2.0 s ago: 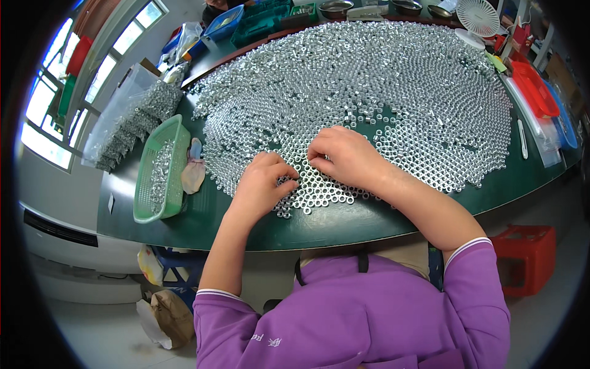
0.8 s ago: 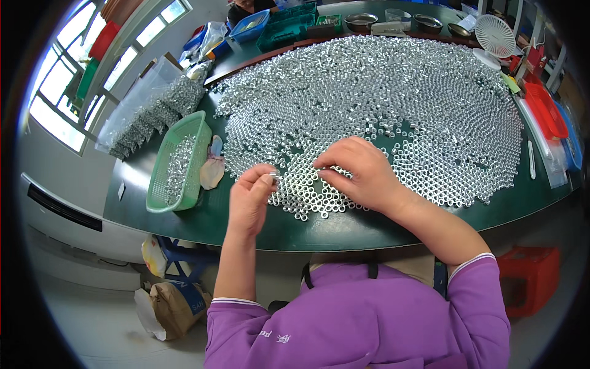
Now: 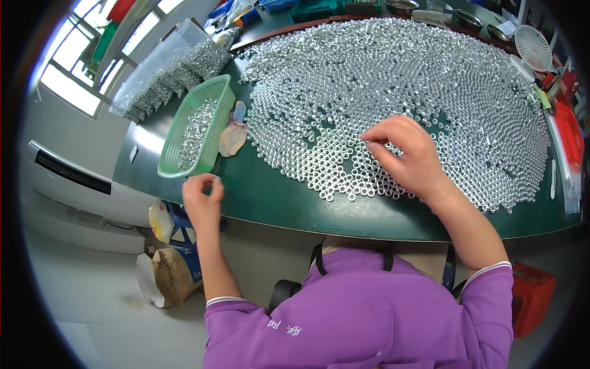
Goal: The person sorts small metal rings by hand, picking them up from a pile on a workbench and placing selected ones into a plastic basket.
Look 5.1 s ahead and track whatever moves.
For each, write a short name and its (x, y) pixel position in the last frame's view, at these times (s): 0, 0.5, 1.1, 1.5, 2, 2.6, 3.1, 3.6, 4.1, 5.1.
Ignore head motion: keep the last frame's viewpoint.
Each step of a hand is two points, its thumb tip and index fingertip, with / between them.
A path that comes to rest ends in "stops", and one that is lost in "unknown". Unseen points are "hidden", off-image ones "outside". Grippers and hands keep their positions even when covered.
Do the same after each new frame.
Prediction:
small silver metal ring: (237, 196) (222, 207) hidden hidden hidden hidden hidden hidden hidden hidden
pile of small silver metal rings: (395, 105) (395, 105) (395, 105) (395, 105) (395, 105) (395, 105) (395, 105) (395, 105) (395, 105) (409, 115)
left hand: (217, 181)/(213, 179) (220, 211)/(215, 209) (329, 169)/(330, 160) (342, 166)/(344, 161) (340, 166)/(339, 162) (354, 145)/(354, 139) (379, 122)/(378, 120) (439, 168)/(437, 158) (438, 158)/(436, 152) (447, 223)/(465, 172)
right hand: (373, 141)/(371, 135) (377, 143)/(375, 136) (380, 137)/(377, 132) (388, 128)/(385, 122) (444, 113)/(441, 108) (431, 136)/(431, 133) (450, 159)/(448, 154) (449, 156)/(453, 151) (453, 162)/(453, 158) (480, 217)/(504, 172)

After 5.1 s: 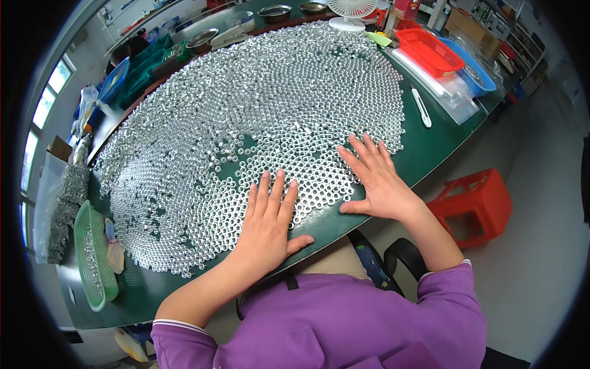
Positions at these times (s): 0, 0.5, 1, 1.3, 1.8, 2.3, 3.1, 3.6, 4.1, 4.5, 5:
left hand: (307, 235)/(290, 182) (295, 213)/(279, 166) unknown
right hand: (341, 206)/(341, 148) (324, 189)/(315, 136) (326, 140)/(326, 137) (328, 132)/(328, 128) (358, 97)/(358, 94) (370, 90)/(370, 90) (375, 94)/(373, 93) (363, 91)/(364, 90) (385, 77)/(386, 77) (376, 86)/(375, 85) (375, 82)/(376, 82)

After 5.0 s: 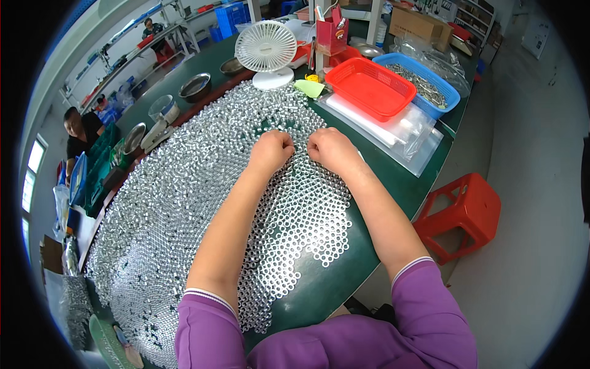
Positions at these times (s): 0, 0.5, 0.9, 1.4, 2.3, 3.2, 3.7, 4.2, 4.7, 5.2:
left hand: (290, 149)/(288, 147) (287, 169)/(284, 164) (283, 164)/(281, 161) (278, 157)/(277, 155) (241, 196)/(239, 188) (243, 194)/(242, 191) (243, 205)/(241, 199) (211, 229)/(199, 209) (200, 224)/(187, 202) (190, 215)/(176, 198)
right hand: (313, 150)/(313, 148) (312, 144)/(314, 144) (323, 133)/(323, 134) (316, 139)/(318, 139) (264, 167)/(261, 165) (269, 167)/(268, 165) (270, 169)/(268, 167) (217, 211)/(217, 177) unknown

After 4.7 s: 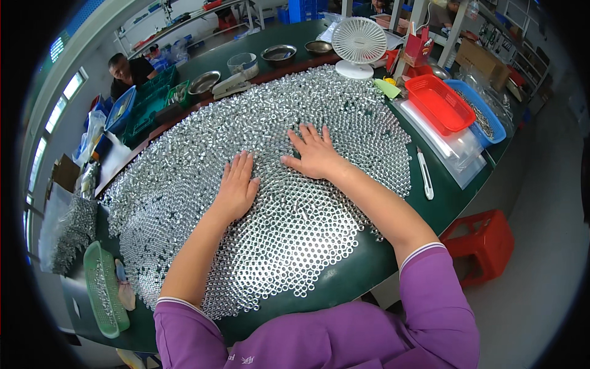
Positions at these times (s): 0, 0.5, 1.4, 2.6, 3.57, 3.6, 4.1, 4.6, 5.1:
left hand: (258, 179)/(250, 155) (248, 168)/(237, 149) (263, 158)/(259, 137) (274, 138)/(266, 117) (307, 119)/(306, 105) (310, 119)/(308, 105) unknown

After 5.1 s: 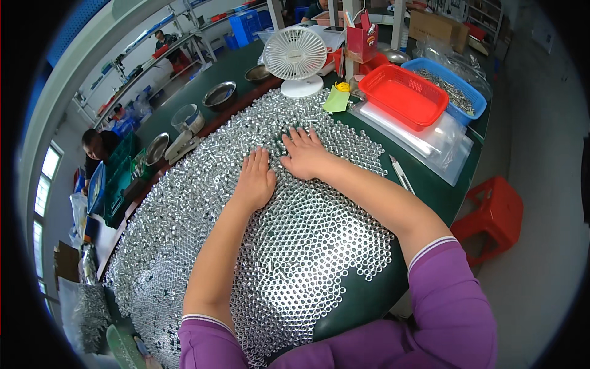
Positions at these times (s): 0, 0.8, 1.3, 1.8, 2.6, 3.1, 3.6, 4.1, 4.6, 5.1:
pile of small silver metal rings: (245, 223) (244, 223) (244, 223) (241, 224) (241, 224) (243, 223) (243, 222) (233, 227) stops
left hand: (270, 170)/(264, 149) (268, 172)/(262, 151) (263, 173)/(257, 152) (259, 177)/(250, 154) (267, 178)/(259, 156) (269, 176)/(263, 151) (261, 184)/(256, 162) (262, 162)/(262, 154) (260, 158)/(258, 156) (267, 171)/(265, 167)
right hand: (281, 160)/(280, 137) (277, 166)/(272, 142) (281, 164)/(276, 142) (260, 182)/(256, 155) (275, 167)/(273, 143) (272, 174)/(267, 149) unknown

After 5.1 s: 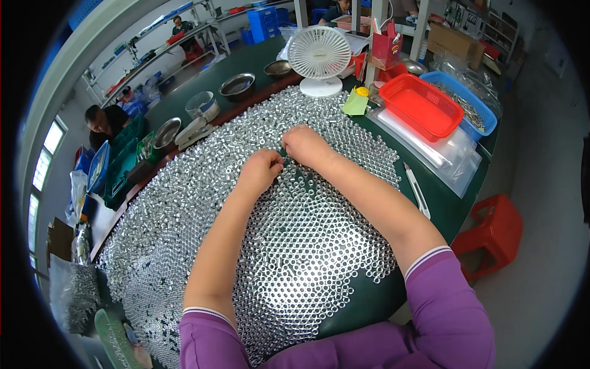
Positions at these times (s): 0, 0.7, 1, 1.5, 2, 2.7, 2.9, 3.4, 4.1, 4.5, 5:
pile of small silver metal rings: (248, 217) (248, 217) (248, 217) (248, 217) (248, 217) (248, 217) (248, 217) (255, 244) (229, 270) (222, 270) (209, 279)
left hand: (282, 167)/(280, 163) (277, 180)/(275, 177) (275, 179)/(274, 173) (282, 183)/(273, 160) (285, 184)/(276, 160) unknown
right hand: (288, 145)/(288, 145) (298, 143)/(297, 142) (297, 180)/(293, 177) (295, 171)/(296, 168) (353, 132)/(355, 130) (357, 131)/(357, 128) (353, 130)/(353, 128) (370, 127)/(368, 124) (278, 235)/(268, 201) (247, 269)/(239, 232) (227, 272)/(217, 235)

